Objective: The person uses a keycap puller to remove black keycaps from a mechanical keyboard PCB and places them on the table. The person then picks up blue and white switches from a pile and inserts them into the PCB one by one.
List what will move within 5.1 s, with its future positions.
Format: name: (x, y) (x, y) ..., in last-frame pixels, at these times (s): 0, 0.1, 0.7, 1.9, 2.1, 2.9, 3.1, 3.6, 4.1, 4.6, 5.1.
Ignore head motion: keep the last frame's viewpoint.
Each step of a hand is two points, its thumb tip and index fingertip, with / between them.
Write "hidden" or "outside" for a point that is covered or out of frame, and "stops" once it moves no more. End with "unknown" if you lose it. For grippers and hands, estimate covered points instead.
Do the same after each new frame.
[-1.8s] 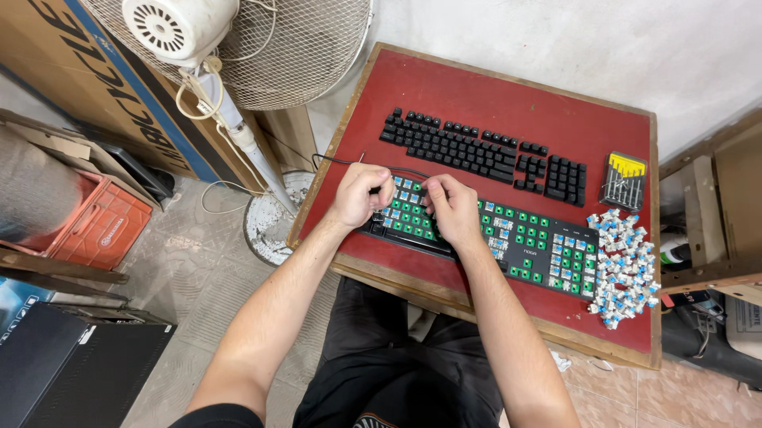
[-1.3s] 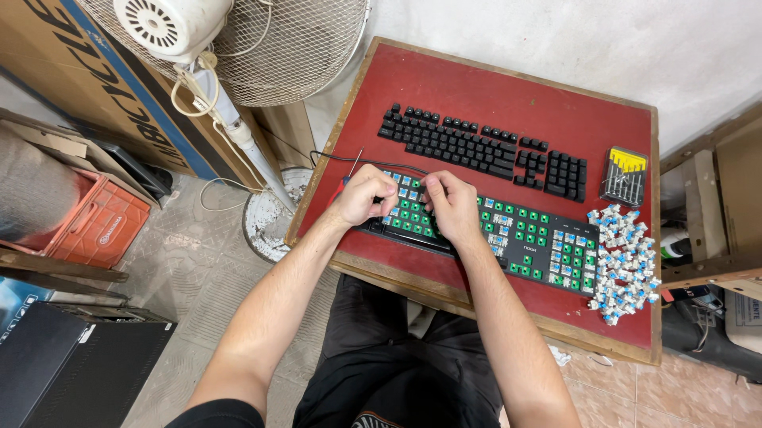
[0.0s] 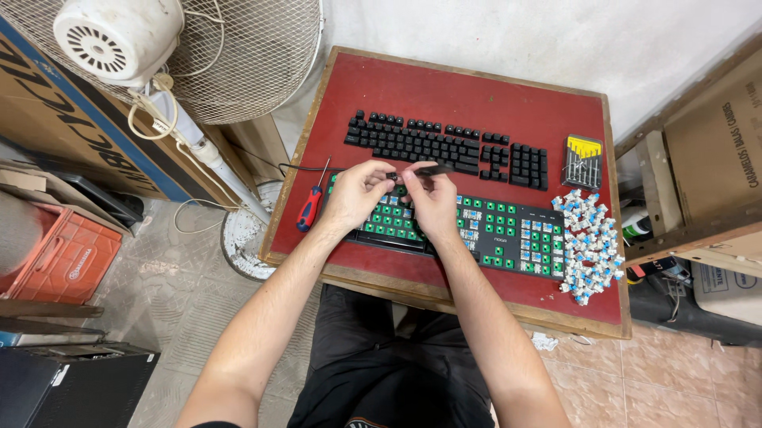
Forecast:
black wire keycap puller: (429, 170) (430, 170) (434, 168) (429, 168) (413, 163) (302, 182) (302, 183) (321, 200) (320, 194) (389, 174) (449, 157)
black keycap: (392, 177) (392, 177) (371, 155) hidden hidden hidden hidden hidden hidden hidden hidden
left hand: (389, 184)/(392, 168) (392, 184)/(396, 167) (373, 162)/(368, 147) (364, 154)/(367, 149) (410, 146)/(413, 144) (301, 160)/(304, 179) (300, 164)/(302, 184) (321, 178)/(319, 196) (324, 175)/(321, 195) (396, 146)/(406, 163) (395, 180)/(396, 164)
right hand: (407, 171)/(407, 169) (412, 170)/(411, 169) (409, 171)/(405, 173) (408, 173)/(405, 181) (393, 182)/(395, 193) (387, 183)/(387, 187) (386, 183)/(387, 187) (387, 182)/(386, 186) (386, 182)/(386, 186) (380, 195)/(386, 189) (425, 165)/(427, 160)

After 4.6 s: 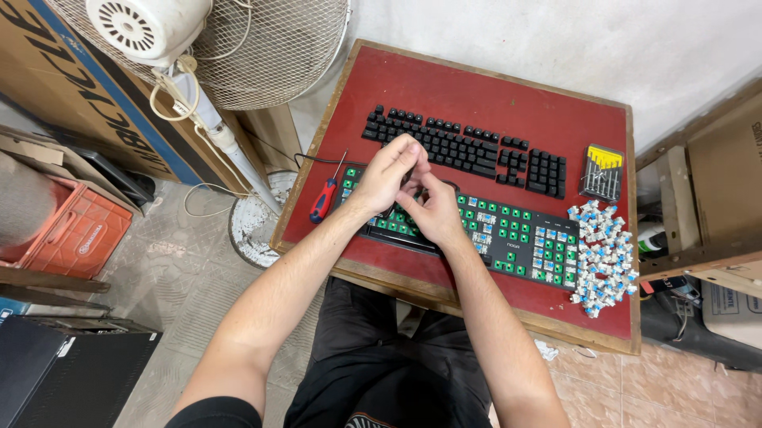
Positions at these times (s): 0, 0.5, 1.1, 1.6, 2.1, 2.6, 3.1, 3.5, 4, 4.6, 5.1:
black wire keycap puller: (408, 174) (469, 161) (474, 163) (520, 163) (686, 234) (590, 214) (470, 176) (462, 177) (487, 183) (483, 184) (494, 180)
black keycap: hidden (416, 178) (426, 177) (470, 189) (609, 237) (531, 204) (422, 166) (401, 168) (375, 151) stops
blue and white switch: hidden (414, 188) (404, 190) (456, 201) hidden hidden hidden hidden hidden hidden hidden
left hand: (419, 145)/(427, 164) (413, 180)/(415, 164) (414, 193)/(420, 177) (457, 207)/(461, 194) (593, 248)/(595, 237) (532, 210)/(542, 197) (422, 173)/(420, 160) (413, 180)/(406, 156) (377, 155)/(380, 152) (367, 150)/(374, 149) (381, 158)/(382, 155)
right hand: (397, 193)/(403, 188) (445, 166)/(447, 162) (456, 165)/(460, 165) (498, 170)/(505, 168) (659, 230)/(665, 233) (568, 202)/(569, 208) (449, 168)/(451, 171) (440, 172)/(440, 172) (465, 178)/(465, 179) (463, 178)/(461, 179) (483, 177)/(467, 180)

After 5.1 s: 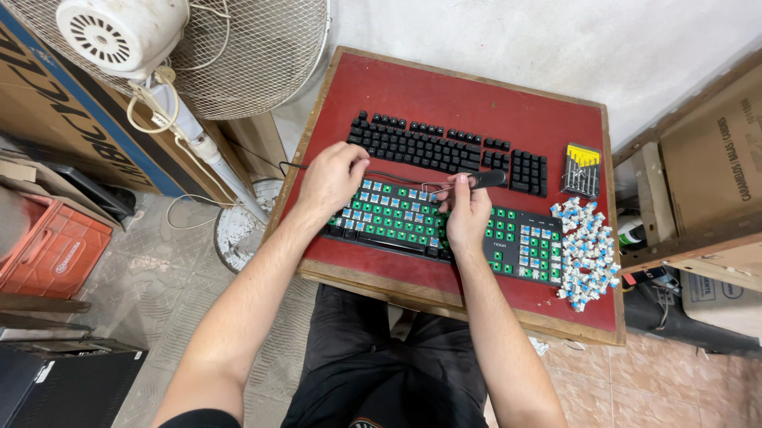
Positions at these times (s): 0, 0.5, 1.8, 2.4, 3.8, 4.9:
black wire keycap puller: (476, 180) (534, 232) (514, 230) (516, 227) (534, 226) (530, 224)
black keycap: (432, 252) (432, 252) (469, 237) (448, 212) (479, 181) (471, 185)
left hand: (365, 162)/(366, 159) (458, 224)/(456, 207) (466, 246)/(472, 218) (452, 215)/(451, 201) (475, 197)/(475, 176) (461, 202)/(457, 190)
right hand: (465, 177)/(450, 180) (520, 219)/(505, 222) (501, 218)/(496, 223) (509, 211)/(500, 217) (531, 210)/(526, 213) (522, 209)/(525, 209)

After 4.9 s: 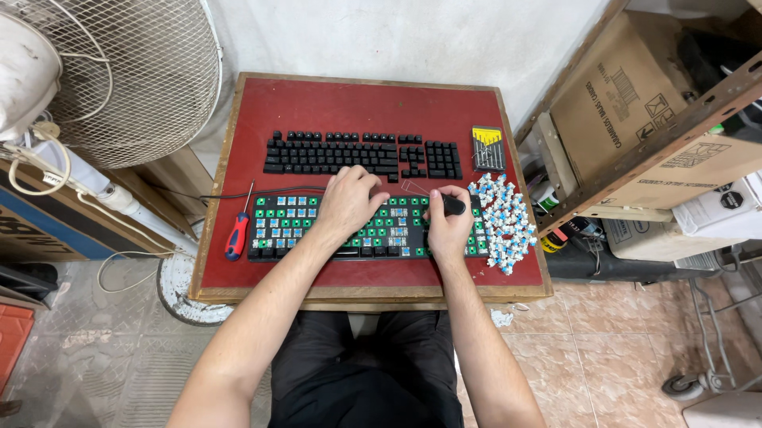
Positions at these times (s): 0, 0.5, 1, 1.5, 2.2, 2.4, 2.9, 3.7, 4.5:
black wire keycap puller: (445, 203) (433, 230) (408, 235) (415, 206) (433, 198) (435, 198) (439, 199) (440, 204) (384, 242)
black keycap: (393, 251) (393, 251) (391, 252) (373, 212) (357, 201) (358, 197) (380, 181) stops
left hand: (383, 196)/(378, 186) (375, 211)/(369, 194) (374, 213)/(368, 196) (379, 223)/(378, 197) (363, 206)/(363, 194) (358, 202)/(362, 191) (380, 188)/(378, 184) (375, 192)/(370, 189) (368, 205)/(366, 197)
right hand: (435, 191)/(438, 191) (422, 220)/(418, 230) (396, 227)/(399, 232) (401, 193)/(397, 200) (428, 183)/(424, 188) (428, 187)/(428, 187) (431, 188)/(429, 189) (435, 190)/(424, 199) (371, 230)/(380, 238)

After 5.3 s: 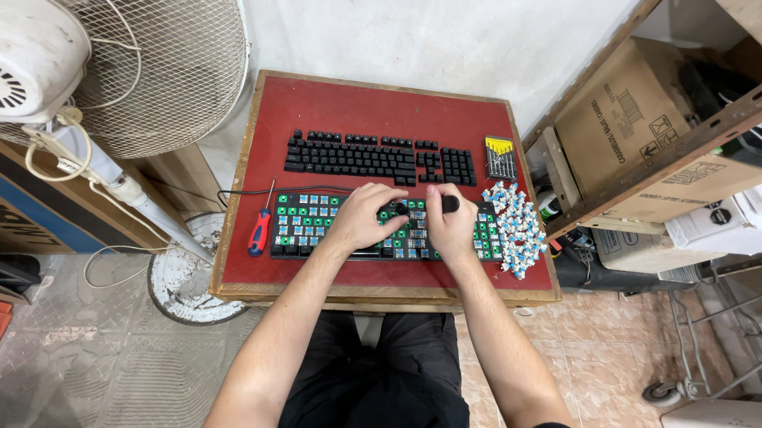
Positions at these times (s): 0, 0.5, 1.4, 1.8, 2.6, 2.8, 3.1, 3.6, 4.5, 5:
black wire keycap puller: (445, 204) (453, 201) (457, 201) (453, 201) (400, 241) (404, 239) (420, 238) (439, 198) stops
black keycap: (400, 208) (378, 191) (388, 182) stops
black keycap: (387, 252) (387, 252) (387, 252) (387, 252) (384, 255) (386, 254) (394, 241) (387, 204) (372, 188) (376, 184)
left hand: (404, 220)/(406, 197) (383, 197)/(382, 185) (386, 188)/(386, 182) (389, 188)/(384, 184) (384, 199)/(377, 199) (384, 200)/(377, 199) (384, 201)/(377, 201) (393, 213)/(393, 195) (374, 192)/(377, 181) (375, 187)/(375, 186)
right hand: (432, 186)/(426, 201) (446, 185)/(440, 194) (453, 185)/(445, 193) (449, 185)/(440, 194) (387, 230)/(395, 240) (392, 229)/(398, 238) (408, 221)/(405, 231) (433, 182)/(420, 193) (440, 183)/(427, 196) (442, 184)/(427, 197)

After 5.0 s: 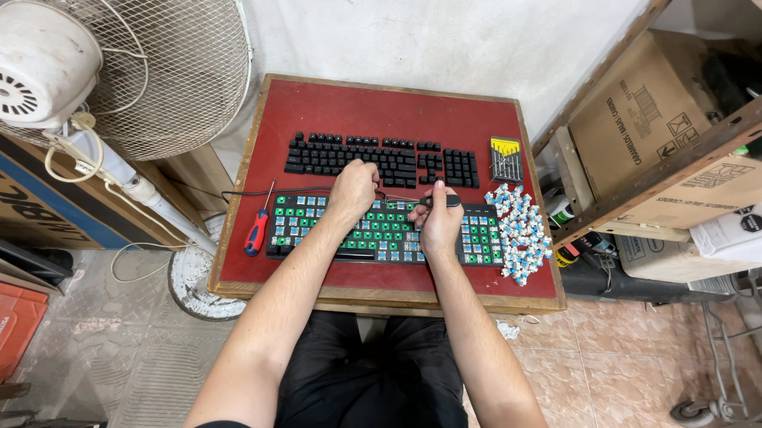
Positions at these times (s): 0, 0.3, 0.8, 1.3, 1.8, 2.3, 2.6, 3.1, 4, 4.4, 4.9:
black wire keycap puller: (443, 200) (443, 200) (429, 205) (378, 249) (378, 244) (397, 204) (408, 195) (411, 195) (413, 202) (325, 184) (270, 215)
black spacebar keycap: (354, 254) (354, 254) (354, 254) (331, 254) (333, 254) (348, 213) (344, 181) (345, 183) (338, 179) stops
left hand: (377, 186)/(377, 184) (379, 184)/(378, 184) (358, 205)/(359, 200) (312, 256)/(310, 239) (320, 253)/(315, 237) (342, 226)/(341, 207) (331, 184)/(329, 173) (332, 185)/(330, 182) (381, 235)/(391, 194) (333, 190)/(339, 184) (254, 194)/(280, 221)
right hand: (442, 182)/(427, 195) (440, 183)/(426, 195) (418, 189)/(413, 193) (358, 257)/(357, 243) (357, 255)/(364, 243) (376, 205)/(377, 191) (393, 190)/(393, 184) (395, 188)/(395, 186) (396, 194)/(400, 194) (411, 187)/(394, 188) (405, 186)/(389, 190)

